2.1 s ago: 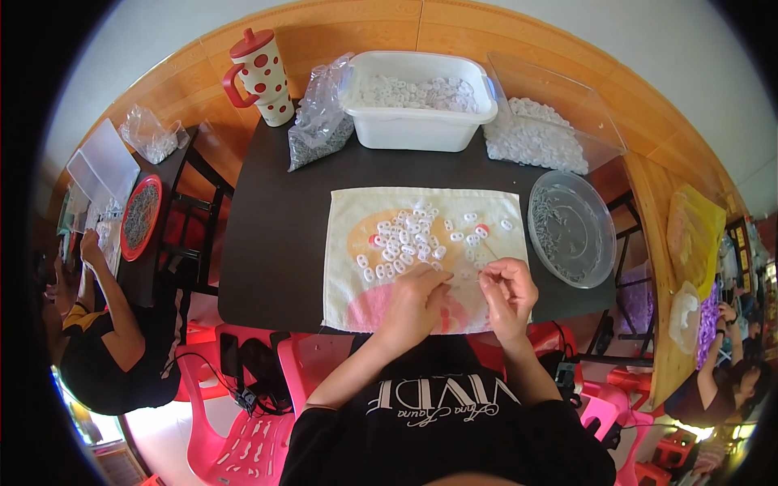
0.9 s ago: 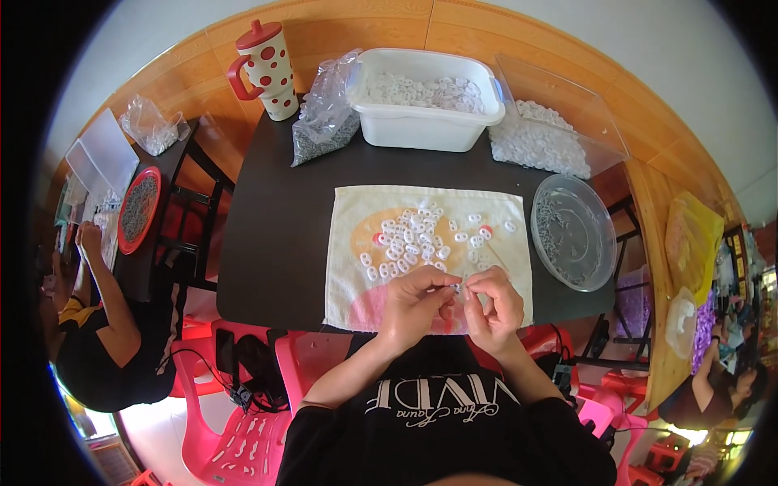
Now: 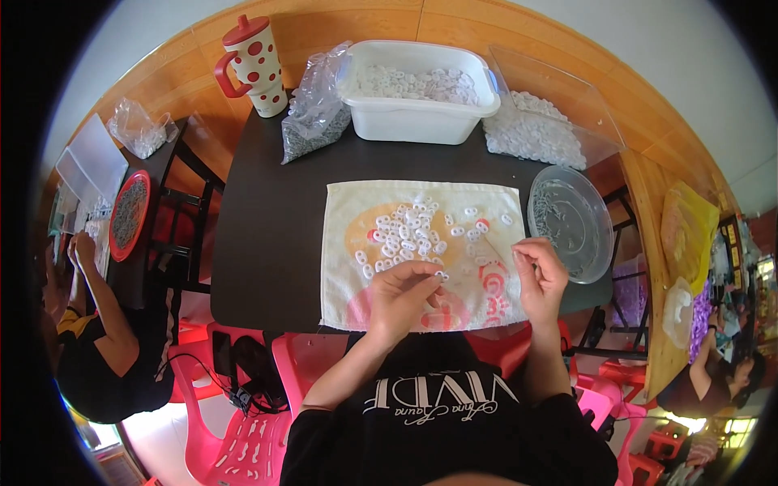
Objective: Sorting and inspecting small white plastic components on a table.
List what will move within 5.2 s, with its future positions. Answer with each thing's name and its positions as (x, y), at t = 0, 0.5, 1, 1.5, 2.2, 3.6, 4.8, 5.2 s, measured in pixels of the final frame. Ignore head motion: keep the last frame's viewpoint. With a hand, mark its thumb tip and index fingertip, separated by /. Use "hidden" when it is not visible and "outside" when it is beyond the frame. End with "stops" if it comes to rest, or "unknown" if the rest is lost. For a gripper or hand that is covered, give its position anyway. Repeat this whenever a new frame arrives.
white plastic cord-lock piece: (441, 276) (443, 279) (445, 285) (464, 287) (457, 286) (449, 286) hidden hidden
white oval two-hole plastic shell: (470, 249) (472, 255) (473, 261) (474, 267) (464, 271) (452, 282) hidden hidden
left hand: (436, 280)/(442, 270) (434, 283)/(438, 266) (436, 288)/(441, 268) (456, 290)/(462, 266) (453, 291)/(457, 264) (439, 290)/(447, 272) (428, 307)/(440, 301) (431, 306)/(440, 298)
right hand: (510, 261)/(511, 254) (475, 278)/(473, 268) (486, 257)/(481, 248) (478, 268)/(476, 263) (470, 272)/(468, 268) (462, 293)/(458, 280) (456, 313)/(455, 308) (456, 306)/(461, 305)

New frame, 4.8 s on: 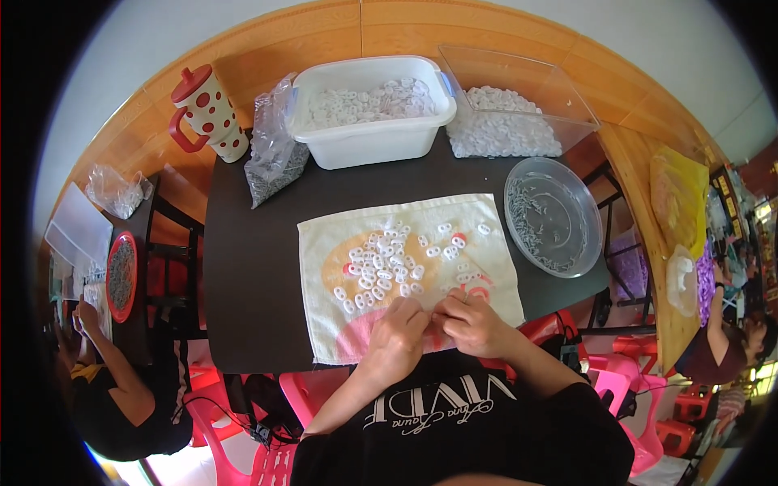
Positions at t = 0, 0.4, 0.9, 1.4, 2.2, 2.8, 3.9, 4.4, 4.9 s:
white oval two-hole plastic shell: (423, 241) (423, 241) (423, 241) hidden hidden (434, 284) (443, 287) hidden hidden
left hand: (416, 328)/(427, 321) (419, 327)/(427, 318) (407, 327)/(411, 311) (371, 307)/(360, 286) (437, 301)/(436, 288) (432, 300)/(426, 292) (436, 301)/(426, 265) (430, 294)/(430, 288) (425, 296)/(429, 289)
right hand: (446, 329)/(443, 325) (444, 322)/(448, 321) (489, 205)/(476, 195) (447, 237)/(437, 226) (424, 226)/(422, 220) (446, 283)/(439, 278) (449, 288)/(442, 282) (444, 291)/(442, 284) (449, 285)/(443, 274)

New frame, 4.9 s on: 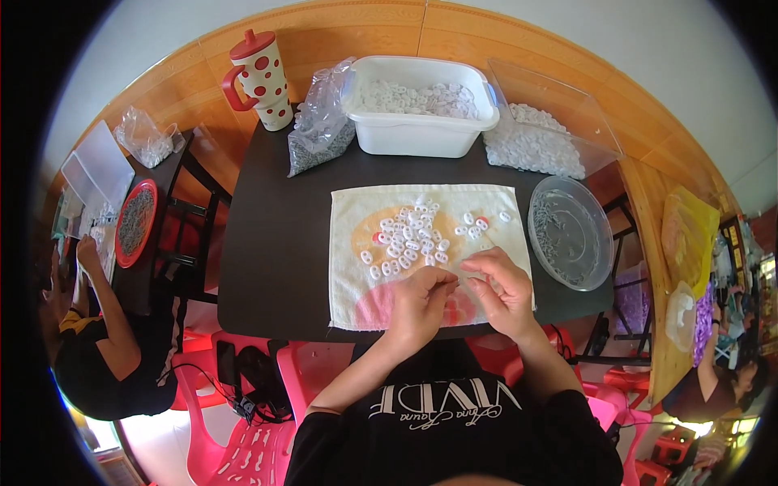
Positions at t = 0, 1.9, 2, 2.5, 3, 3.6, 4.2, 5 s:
white oval two-hole plastic shell: hidden hidden hidden (470, 298) (475, 292) (481, 284) (463, 276) (458, 280)
right hand: (473, 276)/(470, 263) (473, 269)/(464, 259) (481, 278)/(469, 268) (482, 303)/(479, 294) (491, 290)/(485, 283) (487, 284)/(483, 275) (471, 277)/(469, 273) (466, 279)/(464, 276)

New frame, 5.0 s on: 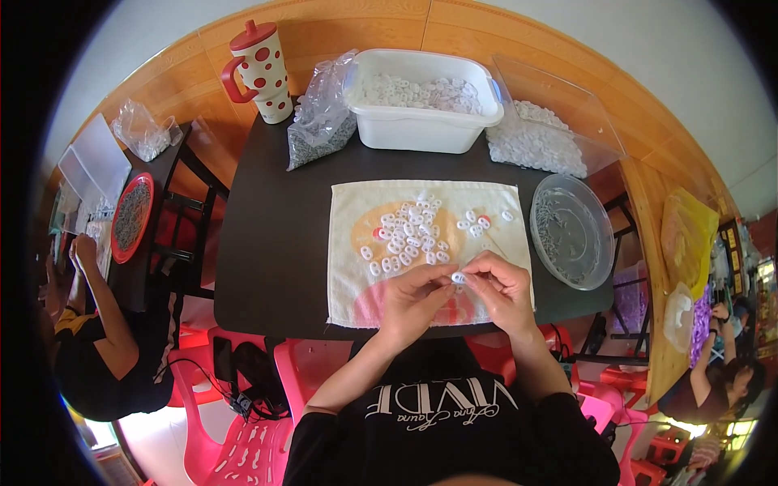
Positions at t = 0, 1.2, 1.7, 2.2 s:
left hand: (449, 291)/(453, 266) (443, 290)/(457, 276) (440, 303)/(455, 289) (445, 306)/(450, 295)
right hand: (467, 276)/(465, 273) (468, 289)/(464, 280) (466, 307)/(462, 297) (462, 307)/(463, 300)

